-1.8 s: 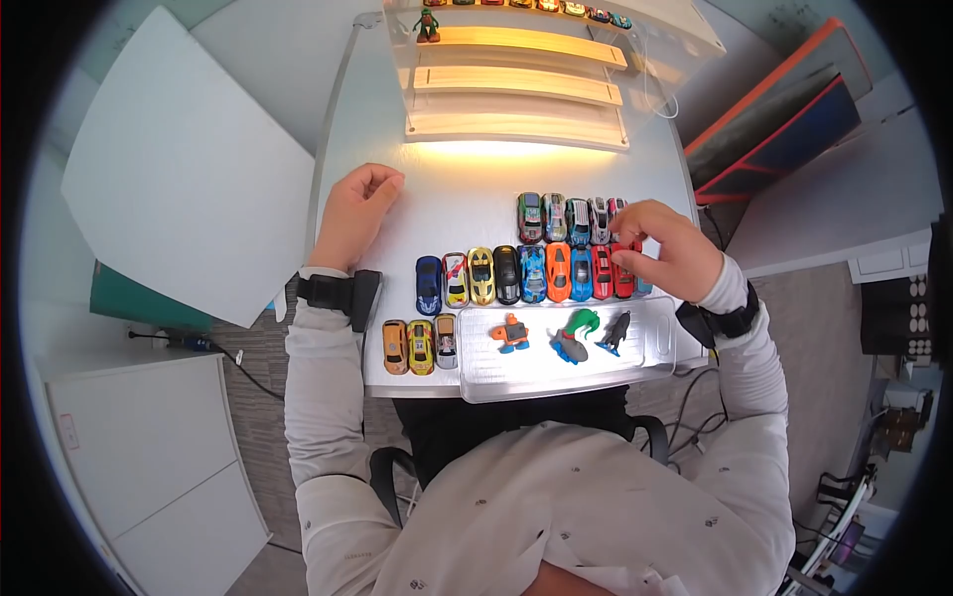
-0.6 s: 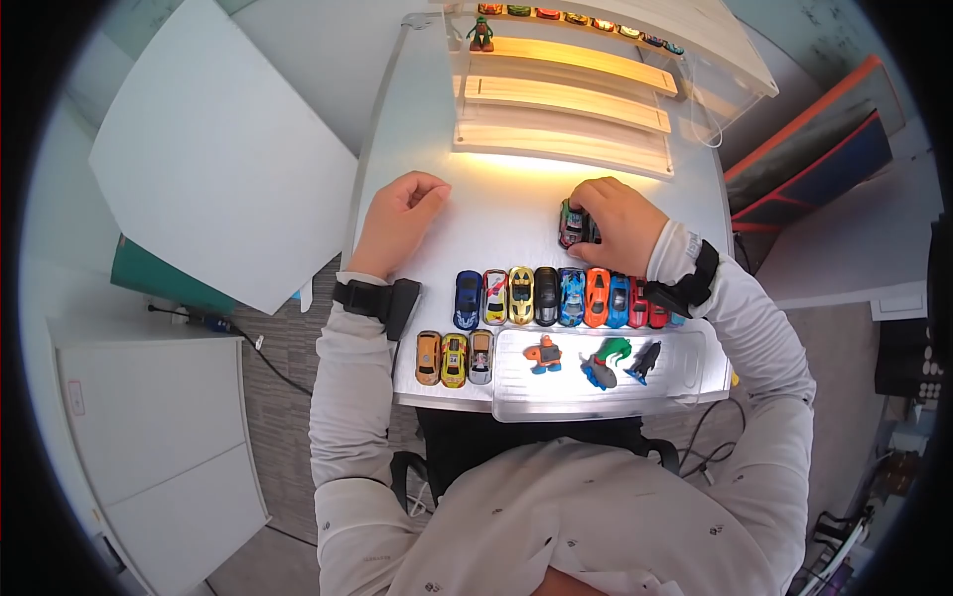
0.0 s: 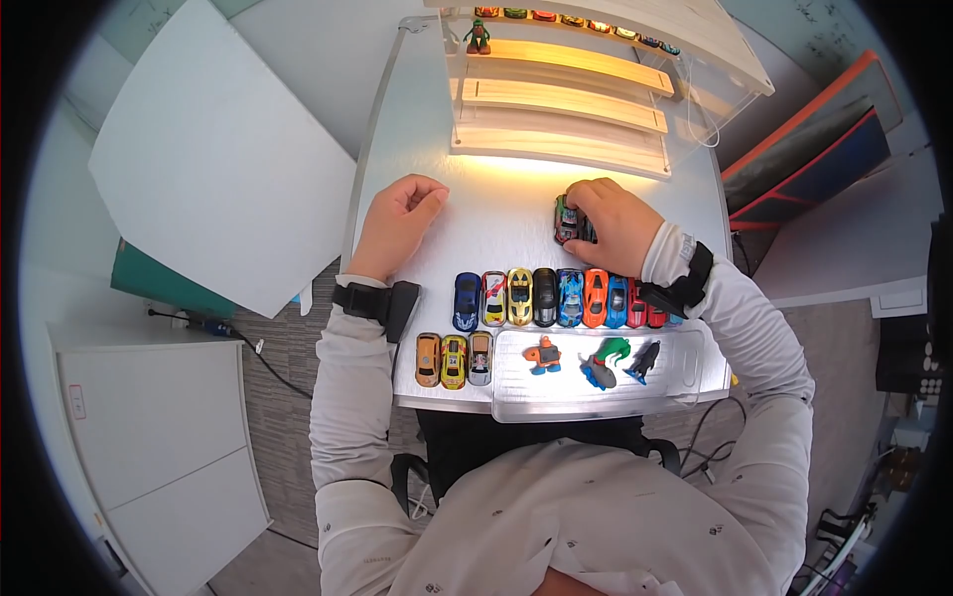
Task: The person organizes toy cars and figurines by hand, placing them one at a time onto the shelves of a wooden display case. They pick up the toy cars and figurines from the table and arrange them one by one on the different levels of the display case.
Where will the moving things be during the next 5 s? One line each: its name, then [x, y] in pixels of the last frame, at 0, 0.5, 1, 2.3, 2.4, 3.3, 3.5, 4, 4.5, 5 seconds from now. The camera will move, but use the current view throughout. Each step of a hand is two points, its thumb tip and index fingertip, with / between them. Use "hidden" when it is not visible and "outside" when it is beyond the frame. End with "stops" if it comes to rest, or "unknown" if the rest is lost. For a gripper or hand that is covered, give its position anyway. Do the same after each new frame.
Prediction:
green and gray toy car: [566, 221] [566, 220] [560, 201] [553, 145] [551, 118] [514, 42] [514, 41] [511, 41] stops
right hand: [574, 243]/[575, 202] [572, 246]/[575, 204] [576, 229]/[565, 188] [571, 167]/[566, 139] [567, 140]/[566, 114] [523, 52]/[531, 51] [521, 50]/[528, 48] [514, 47]/[520, 45] [513, 54]/[520, 43] [512, 58]/[516, 31]

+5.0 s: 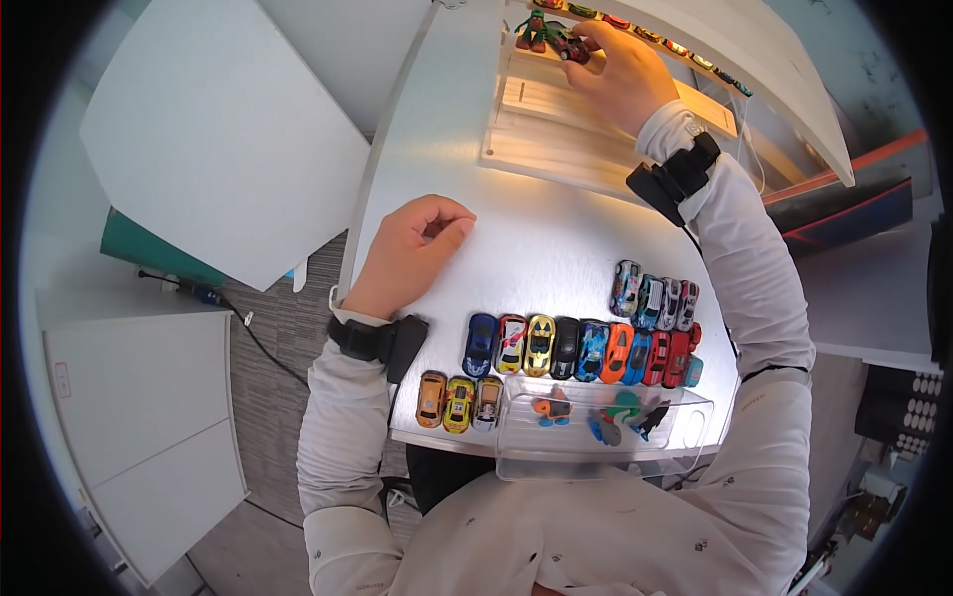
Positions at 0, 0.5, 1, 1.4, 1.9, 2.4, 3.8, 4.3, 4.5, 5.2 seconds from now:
right hand: [571, 63]/[580, 30] [575, 62]/[575, 31] [572, 63]/[575, 31] [571, 63]/[575, 33] [571, 63]/[574, 34] [576, 65]/[583, 45] [582, 72]/[581, 43] [625, 105]/[629, 67] [659, 165]/[663, 125] [699, 333]/[699, 305]

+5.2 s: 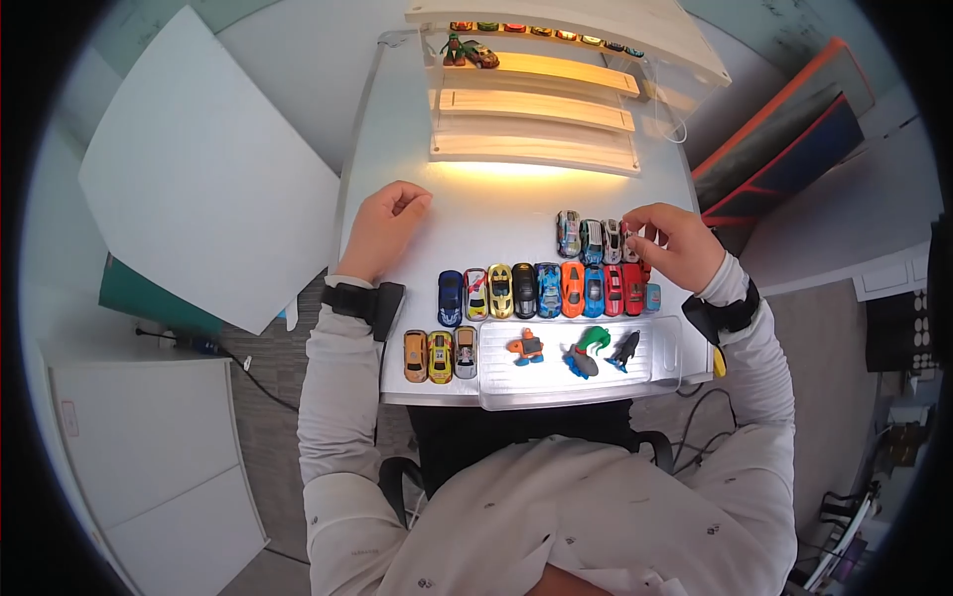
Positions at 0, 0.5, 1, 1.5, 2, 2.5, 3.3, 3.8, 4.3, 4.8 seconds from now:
silver and light blue toy car: [567, 234] [567, 234] [557, 209] [561, 195] [561, 192] [545, 105] [527, 56] [519, 59] stops
right hand: [635, 246]/[630, 225] [591, 247]/[583, 212] [572, 227]/[561, 188] [570, 210]/[558, 178] [572, 204]/[562, 174] [555, 117]/[549, 96] [536, 62]/[537, 50] [523, 70]/[527, 53] stops

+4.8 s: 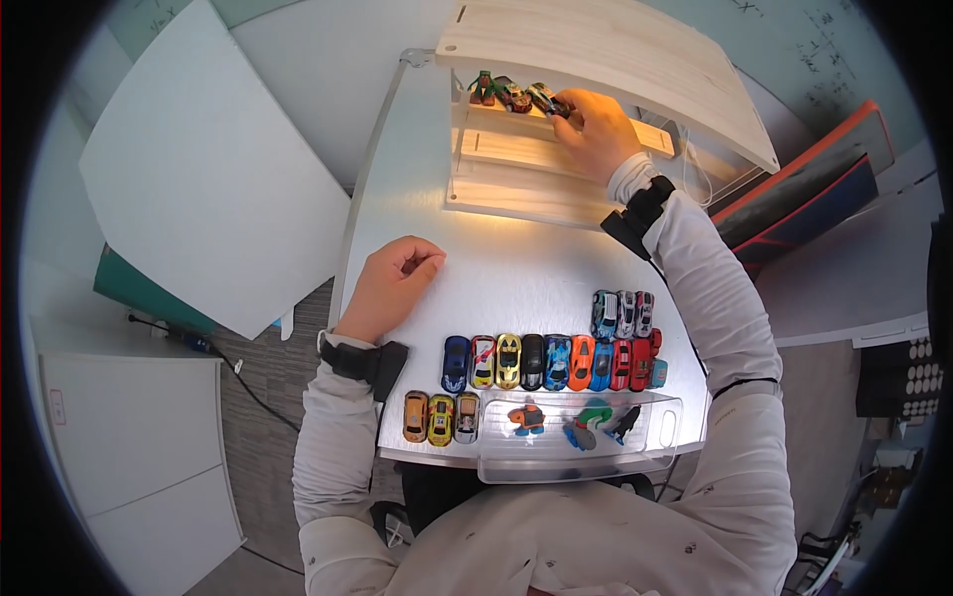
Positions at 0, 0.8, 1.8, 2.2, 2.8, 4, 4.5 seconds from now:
right hand: [558, 118]/[562, 101] [550, 115]/[557, 99] [549, 122]/[556, 98] [552, 124]/[555, 100] [554, 124]/[557, 101] [610, 181]/[616, 151] [670, 259]/[674, 232]

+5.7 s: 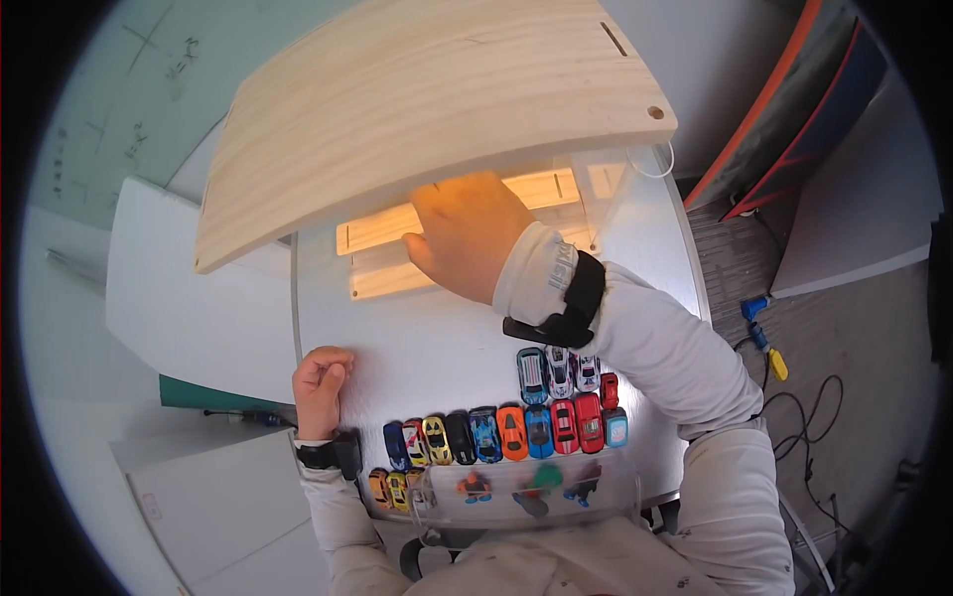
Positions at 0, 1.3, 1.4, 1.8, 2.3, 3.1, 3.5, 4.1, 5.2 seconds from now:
left hand: [340, 366]/[344, 360] [346, 365]/[351, 367] [348, 365]/[353, 368] [344, 367]/[345, 384] [347, 361]/[350, 370] [346, 371]/[352, 369] [342, 416]/[340, 399] [389, 473]/[382, 437] [374, 469]/[356, 434]
right hand: [413, 230]/[436, 211] [659, 388]/[642, 380] [668, 388]/[648, 381] [660, 369]/[646, 369] [650, 340]/[650, 358] [647, 338]/[655, 367] [639, 339]/[650, 365] [633, 343]/[641, 363] [628, 341]/[636, 356]

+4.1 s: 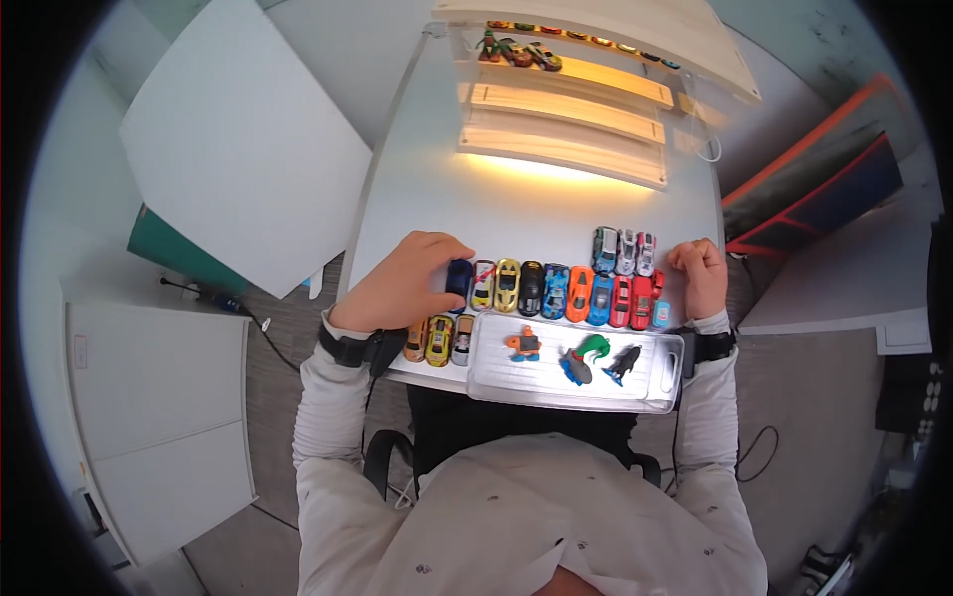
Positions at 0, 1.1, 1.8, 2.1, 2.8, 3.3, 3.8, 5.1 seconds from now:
tan-orange toy car: [415, 341] [415, 341] [415, 341] [415, 341] [414, 334] [404, 319] [414, 244] [539, 186]
left hand: [453, 304]/[468, 258] [434, 298]/[436, 251] [429, 364]/[432, 312] [428, 364]/[430, 311] [419, 365]/[422, 306] [410, 350]/[409, 296] [420, 279]/[419, 222] [548, 216]/[536, 159]

